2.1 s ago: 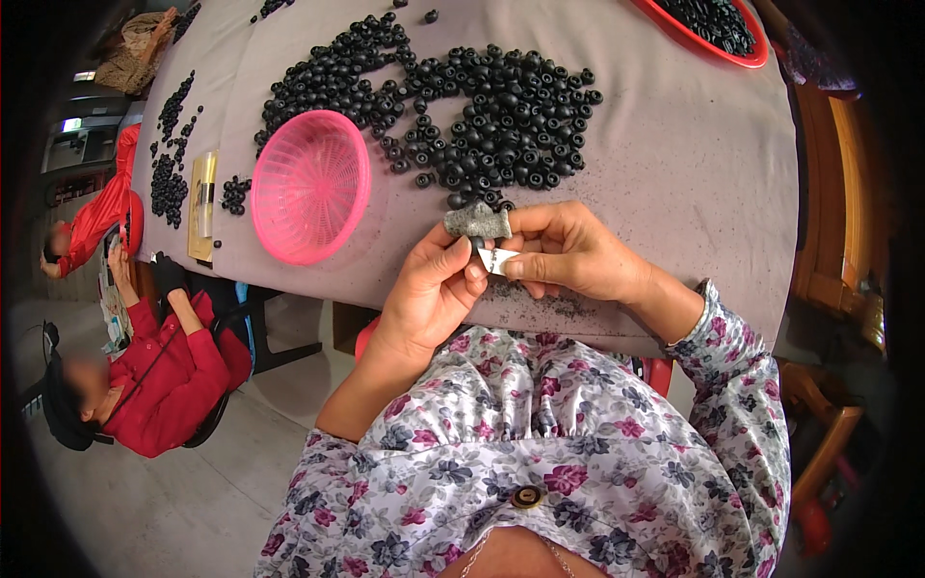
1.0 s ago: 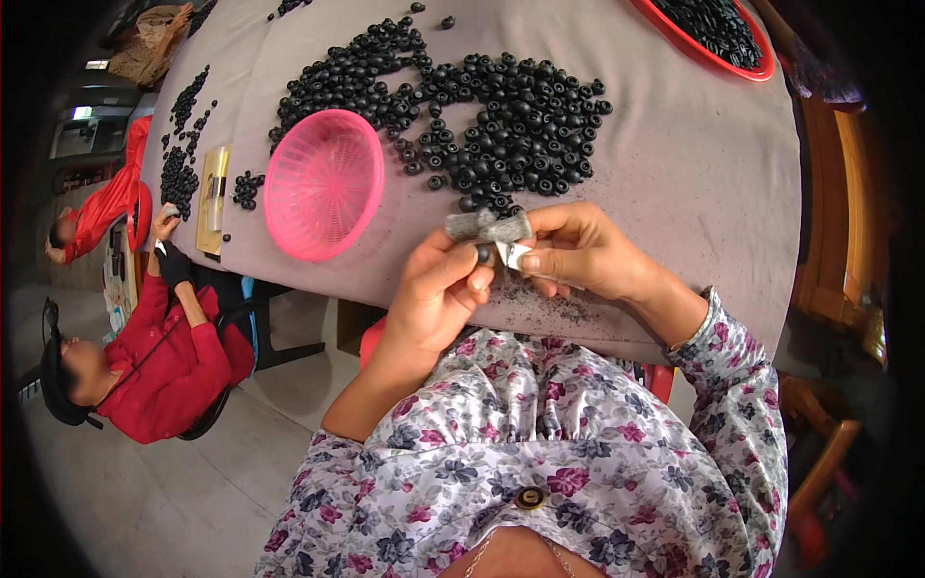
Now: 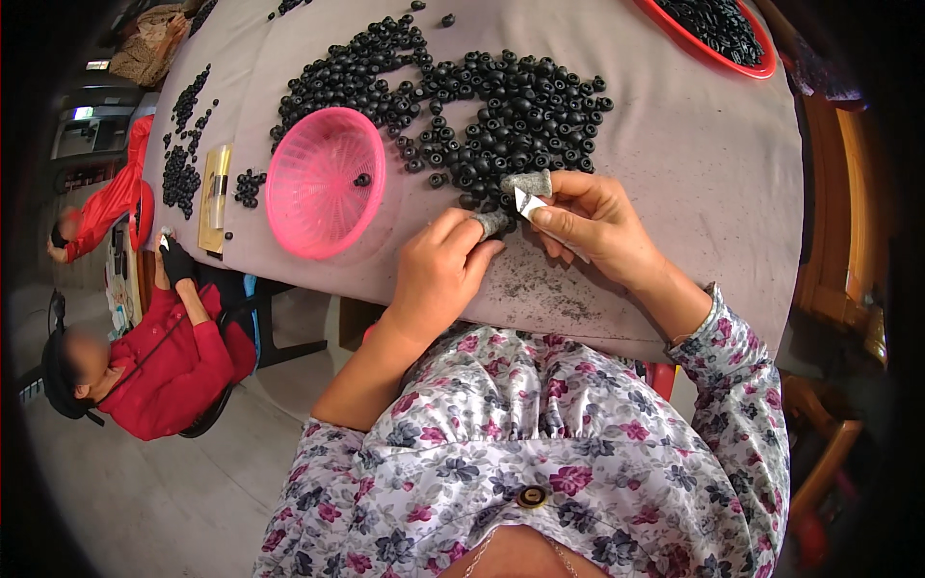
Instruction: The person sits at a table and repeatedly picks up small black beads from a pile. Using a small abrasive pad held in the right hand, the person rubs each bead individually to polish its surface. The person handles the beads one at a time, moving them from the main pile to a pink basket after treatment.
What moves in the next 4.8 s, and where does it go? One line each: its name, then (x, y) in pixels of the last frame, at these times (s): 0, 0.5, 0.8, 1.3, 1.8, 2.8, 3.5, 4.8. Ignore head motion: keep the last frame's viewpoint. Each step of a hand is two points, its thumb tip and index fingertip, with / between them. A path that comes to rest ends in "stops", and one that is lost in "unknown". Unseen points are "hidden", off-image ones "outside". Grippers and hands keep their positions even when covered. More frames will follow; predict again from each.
small white blade-like scraper: (529, 205) (515, 249) (512, 261) (512, 258) (512, 261) (515, 256) (514, 259) (538, 197)
black bead: hidden (472, 228) (489, 236) (490, 242) (491, 243) (493, 242) (492, 242) (318, 163)
left hand: (494, 246)/(483, 233) (459, 225)/(470, 235) (461, 227)/(476, 249) (465, 233)/(483, 251) (466, 233)/(485, 246) (468, 234)/(494, 240) (467, 235)/(494, 236) (509, 226)/(490, 220)
right hand: (534, 213)/(520, 210) (519, 253)/(498, 225) (516, 267)/(493, 236) (520, 264)/(498, 245) (521, 267)/(496, 246) (522, 258)/(500, 248) (523, 267)/(501, 249) (544, 193)/(528, 196)

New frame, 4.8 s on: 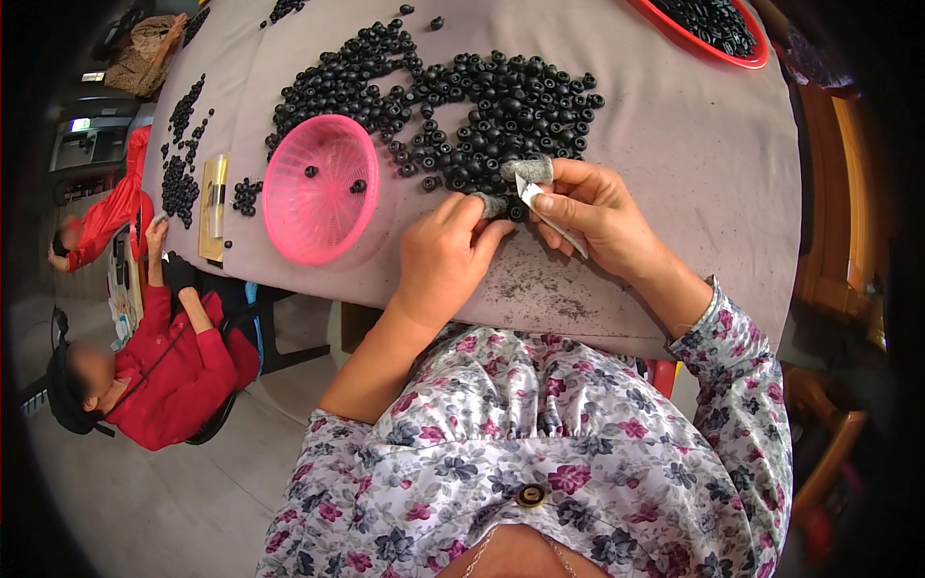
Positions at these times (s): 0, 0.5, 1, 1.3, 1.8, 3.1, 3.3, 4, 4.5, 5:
small white blade-like scraper: (532, 197) (518, 217) (505, 248) (508, 248) (507, 249) (510, 248) (511, 248) (529, 211) (524, 213) (509, 236)
black bead: hidden hidden (493, 226) (488, 228) (488, 231) (489, 235) (489, 235) (394, 234) (326, 237) (326, 237)
left hand: (505, 226)/(485, 220) (480, 216)/(482, 214) (469, 215)/(482, 237) (465, 219)/(483, 239) (463, 222)/(483, 236) (467, 225)/(498, 231) (468, 226)/(498, 232) (439, 197)/(434, 199) (457, 212)/(443, 209) (457, 215)/(464, 219)
right hand: (537, 193)/(522, 196) (525, 224)/(501, 201) (515, 255)/(490, 223) (516, 253)/(492, 233) (517, 260)/(489, 230) (519, 256)/(506, 248) (520, 253)/(505, 245) (530, 210)/(518, 213) (530, 212)/(510, 212) (515, 243)/(492, 214)

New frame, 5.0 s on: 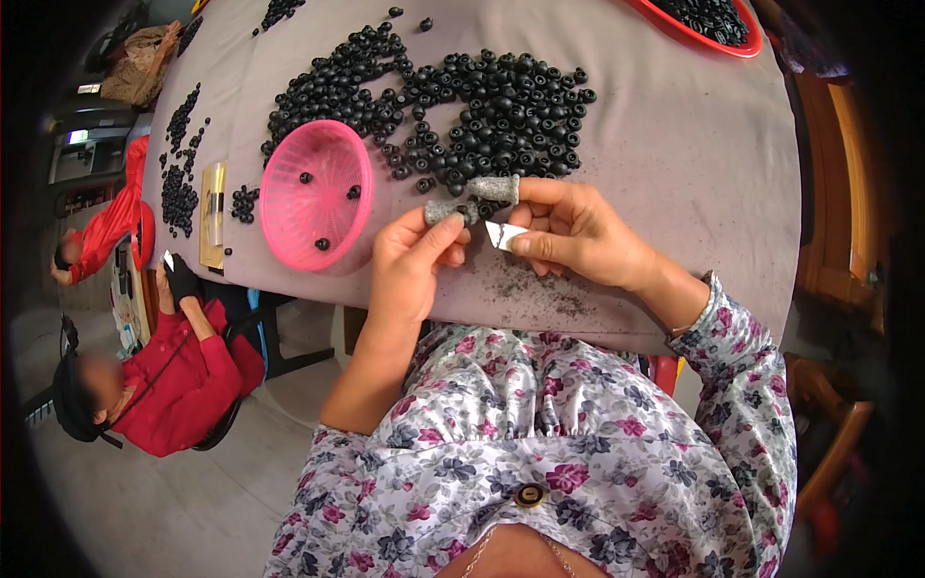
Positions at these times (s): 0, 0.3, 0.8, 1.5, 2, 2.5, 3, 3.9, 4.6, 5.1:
black bead: (468, 215) (482, 224) (482, 228) (485, 230) (485, 233) (484, 234) (484, 230) (300, 172) stops
left hand: (452, 216)/(460, 219) (457, 215)/(475, 228) (458, 219)/(489, 224) (462, 220)/(499, 223) (463, 224)/(500, 217) (464, 225)/(499, 229) (464, 223)/(501, 221) (430, 185)/(423, 191) (453, 211)/(439, 207) (455, 224)/(467, 226)
right hand: (511, 243)/(488, 214) (510, 255)/(486, 224) (513, 248)/(490, 231) (514, 252)/(500, 245) (515, 254)/(498, 245) (515, 252)/(494, 241) (516, 253)/(493, 238) (516, 228)/(496, 223) (515, 231)/(501, 233) (514, 252)/(493, 229)

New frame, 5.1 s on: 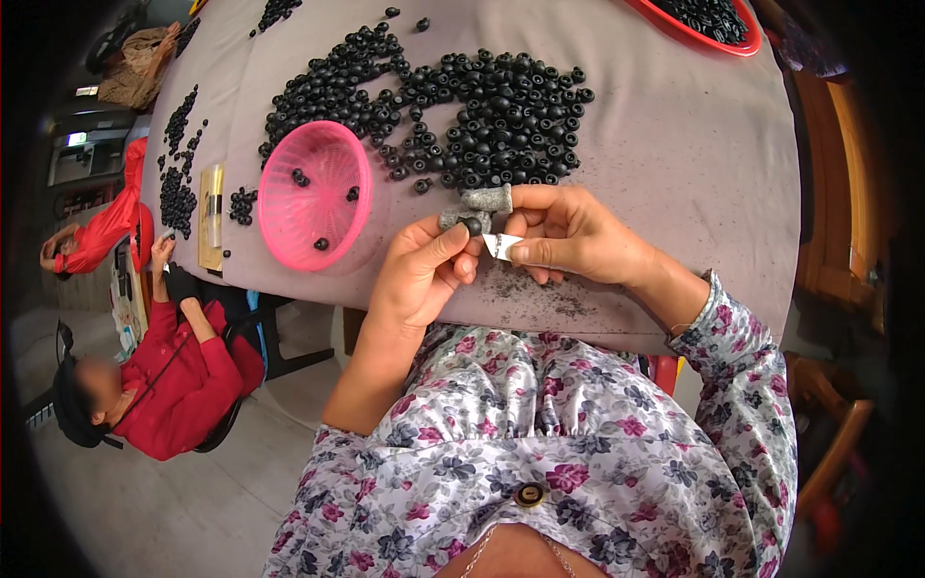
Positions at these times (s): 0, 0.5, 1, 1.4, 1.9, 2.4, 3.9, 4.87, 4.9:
small white blade-like scraper: (502, 247) (500, 250) (503, 247) (503, 246) (505, 248) (504, 247) (508, 248) (515, 231) (513, 230)
black bead: (473, 227) (482, 229) (483, 229) (483, 230) (482, 231) (482, 232) (485, 234) (409, 213) (370, 203)
left hand: (453, 224)/(465, 226) (456, 222)/(473, 238) (459, 221)/(476, 240) (458, 222)/(480, 235) (457, 226)/(482, 230) (457, 227)/(484, 229) (463, 229)/(485, 239) (394, 210)/(430, 222) (357, 201)/(395, 212)
right hand: (511, 251)/(490, 229) (510, 256)/(487, 234) (514, 254)/(487, 234) (513, 253)/(495, 244) (513, 255)/(493, 246) (514, 253)/(494, 245) (514, 254)/(502, 250) (514, 236)/(493, 232) (516, 234)/(494, 229)

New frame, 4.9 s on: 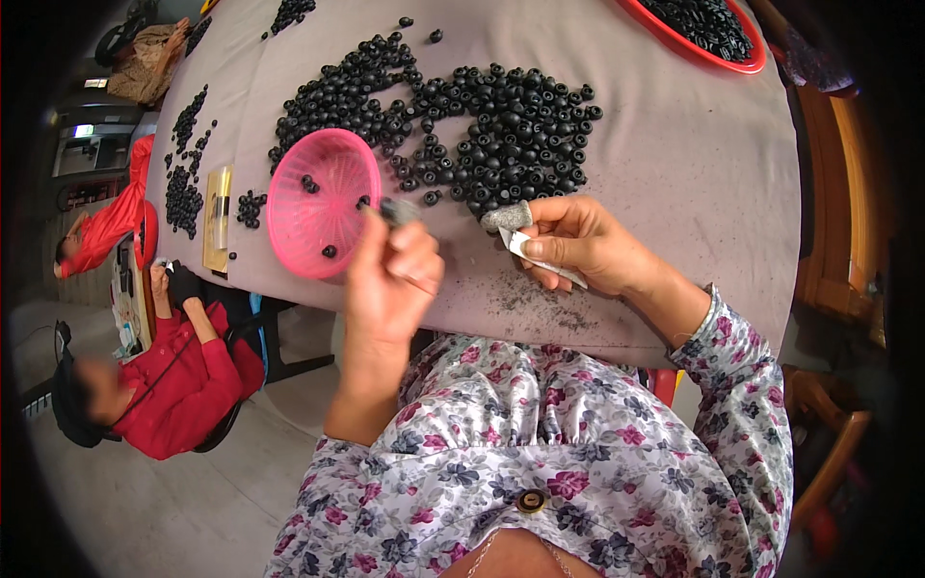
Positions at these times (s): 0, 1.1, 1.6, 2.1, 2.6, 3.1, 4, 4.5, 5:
small white blade-like scraper: (519, 244) (513, 248) (514, 247) (503, 267) (505, 266) (506, 262) (507, 267) (512, 258) (508, 265)
black bead: (379, 214) (302, 217) stops
black bead: hidden (444, 230) (448, 231) (490, 240) (492, 244) stops
left hand: (366, 211)/(404, 224) (448, 237)/(434, 225) (450, 239)/(430, 238) (468, 230)/(485, 240) (470, 233)/(508, 238) (463, 241)/(492, 249) (470, 245)/(504, 254) (475, 244)/(500, 259) (470, 244)/(505, 252)
right hand: (521, 248)/(500, 243) (518, 251)/(504, 252) (518, 252)/(503, 252) (511, 271)/(488, 241) (516, 272)/(487, 241) (517, 269)/(496, 255) (515, 271)/(499, 266) (518, 266)/(498, 255) (518, 271)/(498, 258)

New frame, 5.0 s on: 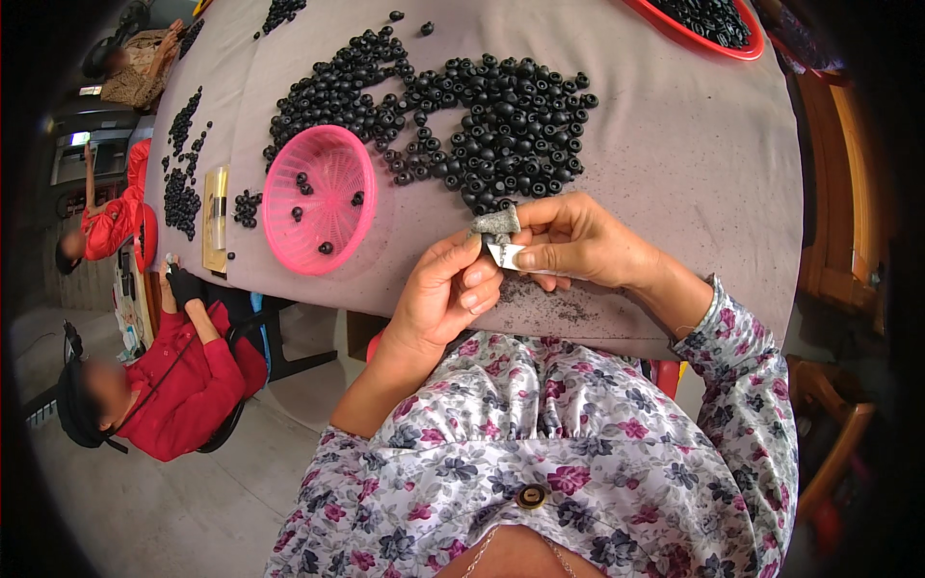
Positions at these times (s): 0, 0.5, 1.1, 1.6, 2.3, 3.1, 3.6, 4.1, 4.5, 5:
small white blade-like scraper: (506, 256) (507, 257) (505, 255) (524, 212) (523, 214) (522, 213) (508, 228) (503, 242) (506, 242) (505, 250)
black bead: (487, 240) (487, 243) (488, 244) (336, 158) (295, 197) stops
black bead: hidden hidden hidden hidden hidden hidden (465, 203) (486, 220) (485, 229) (483, 232)
left hand: (466, 235)/(502, 243) (466, 239)/(495, 248) (467, 237)/(514, 238) (368, 197)/(398, 218) (458, 221)/(444, 217) (486, 205)/(460, 201) (454, 198)/(459, 205) (464, 210)/(478, 229) (464, 220)/(479, 240) (459, 225)/(481, 241)
right hand: (516, 262)/(496, 248) (516, 255)/(495, 246) (516, 263)/(495, 249) (529, 212)/(509, 210) (529, 210)/(511, 212) (529, 211)/(513, 214) (517, 235)/(500, 211) (513, 252)/(485, 212) (515, 253)/(488, 225) (514, 260)/(486, 233)

